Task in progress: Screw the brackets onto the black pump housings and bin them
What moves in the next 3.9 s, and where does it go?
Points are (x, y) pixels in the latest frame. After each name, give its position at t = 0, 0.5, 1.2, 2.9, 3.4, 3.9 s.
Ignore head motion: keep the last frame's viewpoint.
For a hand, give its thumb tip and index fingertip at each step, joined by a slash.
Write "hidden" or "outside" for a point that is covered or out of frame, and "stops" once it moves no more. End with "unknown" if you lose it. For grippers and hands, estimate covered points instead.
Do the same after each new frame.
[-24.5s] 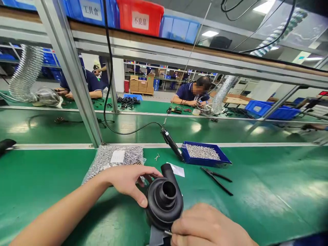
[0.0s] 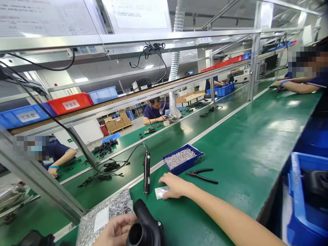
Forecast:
black pump housing with bracket: (146, 240) (145, 226) (145, 226) hidden hidden outside
white label backing sheet: (161, 192) (153, 184) (149, 185) hidden hidden (153, 199)
right hand: (163, 198)/(159, 185) (157, 184)/(155, 181) (152, 187)/(150, 187) unknown

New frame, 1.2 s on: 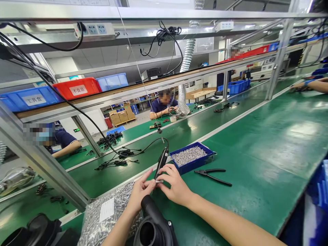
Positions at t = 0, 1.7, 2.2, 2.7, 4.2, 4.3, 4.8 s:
black pump housing with bracket: (154, 229) hidden hidden outside (147, 235) stops
white label backing sheet: (159, 181) hidden hidden (161, 195) stops
small white sticker label: hidden hidden hidden (167, 226) outside stops

